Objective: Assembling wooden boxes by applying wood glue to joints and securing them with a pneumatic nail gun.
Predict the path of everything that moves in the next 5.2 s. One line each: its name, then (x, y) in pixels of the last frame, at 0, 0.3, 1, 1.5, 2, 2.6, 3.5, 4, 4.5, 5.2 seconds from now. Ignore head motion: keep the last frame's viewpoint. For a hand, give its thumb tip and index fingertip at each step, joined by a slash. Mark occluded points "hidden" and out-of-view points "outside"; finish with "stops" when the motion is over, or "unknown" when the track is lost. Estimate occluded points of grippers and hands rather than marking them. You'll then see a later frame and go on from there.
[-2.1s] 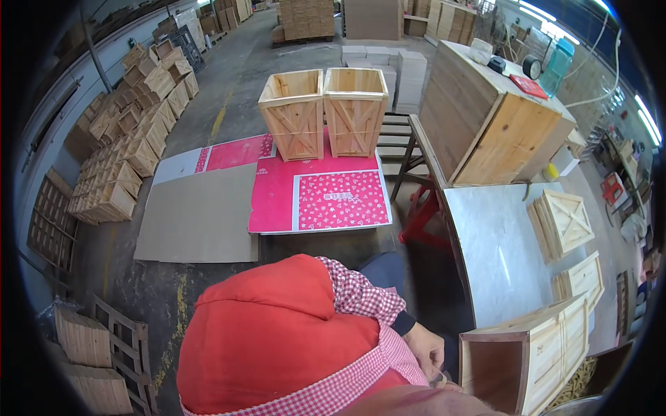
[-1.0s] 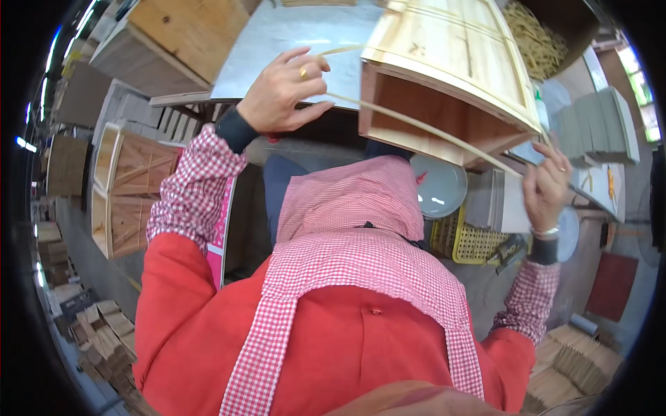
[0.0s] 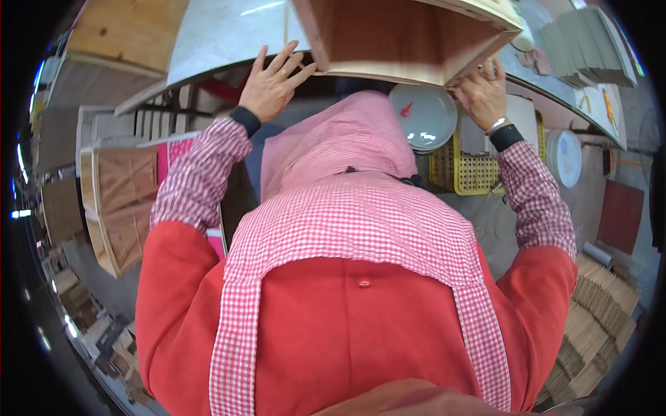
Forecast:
tapered wooden box: (406, 36) (406, 26) (413, 2) outside outside outside outside outside outside outside
tan rubber band: (334, 18) (293, 19) outside outside outside outside outside outside outside outside
left hand: (291, 82)/(312, 63) (294, 81)/(316, 60) outside outside unknown
right hand: (461, 88)/(462, 86) (463, 83)/(464, 80) outside outside unknown

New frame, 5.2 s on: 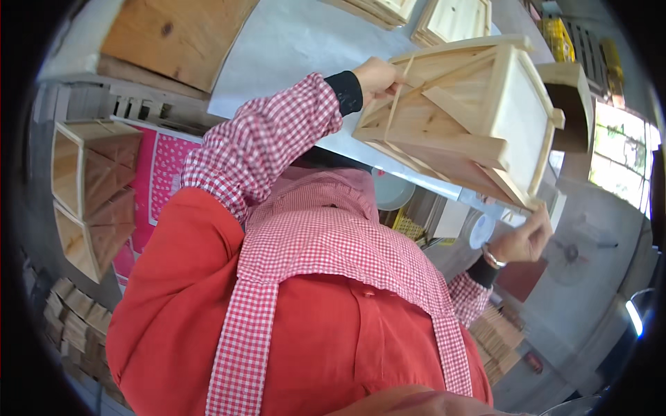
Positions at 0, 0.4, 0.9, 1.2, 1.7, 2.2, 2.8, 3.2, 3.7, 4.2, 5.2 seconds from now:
tapered wooden box: (458, 120) (476, 110) (490, 118) (505, 125) (480, 107) (478, 119) (478, 119) (463, 108) (464, 113) (453, 102) (417, 95)
tan rubber band: (395, 102) (404, 87) hidden hidden hidden hidden hidden hidden hidden hidden hidden
left hand: (408, 77)/(404, 87) (407, 62)/(405, 67) (480, 153)/(497, 124) (480, 141)/(493, 109) (495, 12)/(490, 30) (491, 16)/(490, 38) (436, 90)/(442, 97) (489, 5)/(484, 16) (493, 14)/(483, 32) (490, 9)/(465, 11) outside/(458, 7)
right hand: (543, 214)/(542, 208) (536, 205)/(535, 201) (528, 194)/(528, 195) (537, 188)/(536, 184) (540, 92)/(532, 99) (548, 102)/(543, 100) (540, 100)/(531, 101) (540, 97)/(532, 102) (540, 101)/(533, 106) (539, 85)/(533, 88) (482, 129)/(482, 134)

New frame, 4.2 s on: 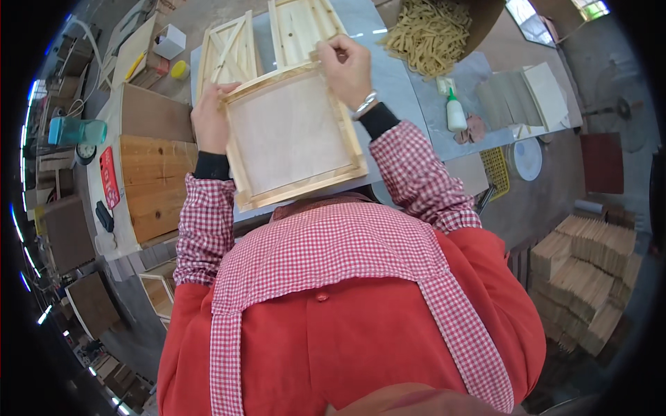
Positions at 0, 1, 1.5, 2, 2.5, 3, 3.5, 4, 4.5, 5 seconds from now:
tapered wooden box: (291, 135) (285, 145) (282, 144) (282, 144) (282, 144) (282, 144) (282, 144) (282, 144) (273, 157) (286, 165)
tan rubber band: hidden (417, 78) (319, 85) (291, 140) (284, 126) (281, 105) (291, 144) (306, 184) (280, 182) (296, 160)
left hand: (220, 84)/(232, 87) (208, 89)/(226, 92) (293, 107)/(286, 72) (240, 166)/(230, 167) (218, 172)/(212, 165) (208, 142)/(204, 133) (229, 195)/(220, 180) (249, 204)/(232, 203) (230, 196)/(216, 177) (298, 199)/(278, 184)
right hand: (321, 44)/(326, 49) (415, 83)/(419, 86) (324, 114)/(339, 103) (346, 139)/(369, 127) (380, 105)/(401, 101) (371, 93)/(391, 88) (387, 131)/(401, 122) (376, 164)/(385, 153) (341, 182)/(337, 153) (350, 178)/(356, 139)

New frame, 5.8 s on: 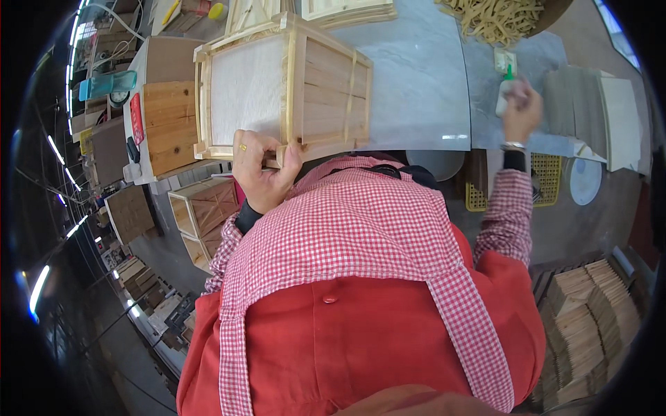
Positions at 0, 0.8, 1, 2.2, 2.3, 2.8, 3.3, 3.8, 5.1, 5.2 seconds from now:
tapered wooden box: (283, 92) (269, 125) (261, 131) (275, 104) (277, 102) (282, 99) (285, 102) (263, 132) (286, 103) (289, 102)
pink rag: (520, 94) (395, 124) (364, 150) (521, 97) (444, 75) (355, 122) (540, 111) (463, 167) hidden hidden
left hand: (292, 144)/(276, 152) (281, 163)/(283, 130) (280, 159)/(288, 134) (280, 161)/(283, 132) (279, 163)/(283, 134) (279, 164)/(281, 135) (278, 164)/(279, 134) (178, 95)/(184, 85) (179, 64)/(205, 50) (184, 69)/(208, 54)
right hand: (512, 94)/(519, 88) (396, 117)/(397, 108) (371, 141)/(379, 135) (501, 84)/(506, 78) (442, 77)/(449, 67) (357, 116)/(354, 109) (532, 106)/(547, 111) (333, 84)/(331, 73) (290, 99)/(306, 78) (292, 77)/(308, 59)

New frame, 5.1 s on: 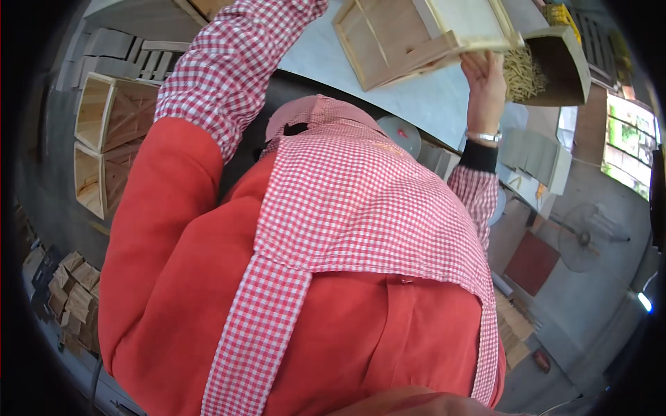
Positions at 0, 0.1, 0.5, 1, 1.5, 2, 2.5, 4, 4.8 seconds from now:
tapered wooden box: (427, 36) (424, 37) (424, 40) (428, 28) (420, 21) (420, 32) (426, 35) (431, 69) (431, 70)
left hand: outside outside outside outside (410, 47)/(397, 29) (392, 43)/(384, 27) (339, 64)/(338, 52) (363, 80)/(370, 57) (363, 82)/(375, 56)
right hand: (498, 56)/(478, 45) (499, 46)/(483, 37) (495, 48)/(483, 36) (464, 50)/(488, 31) (440, 25)/(442, 1) (437, 27)/(437, 1) (521, 43)/(525, 32) (390, 85)/(397, 69) (413, 93)/(418, 81)

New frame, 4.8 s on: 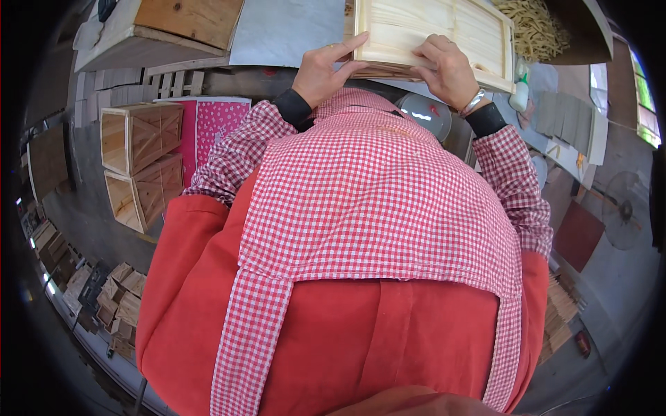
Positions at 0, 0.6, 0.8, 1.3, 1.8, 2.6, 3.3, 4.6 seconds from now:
tapered wooden box: (432, 40) (428, 39) (428, 43) (443, 32) (435, 36) (394, 18) (421, 37) (423, 27)
pneumatic nail gun: hidden hidden hidden (497, 182) (497, 182) (476, 173) (481, 205) (459, 88)
left hand: (360, 65)/(366, 36) (363, 66)/(369, 36) (363, 65)/(370, 38) (389, 66)/(397, 47) (372, 56)/(383, 41) (350, 54)/(346, 35) (369, 55)/(368, 39) (382, 64)/(384, 53)
right hand: (419, 67)/(420, 54) (413, 71)/(414, 51) (418, 66)/(418, 50) (411, 67)/(415, 63) (485, 155)/(486, 152) (463, 177)/(467, 176) (479, 199)/(478, 208) (434, 103)/(444, 95)

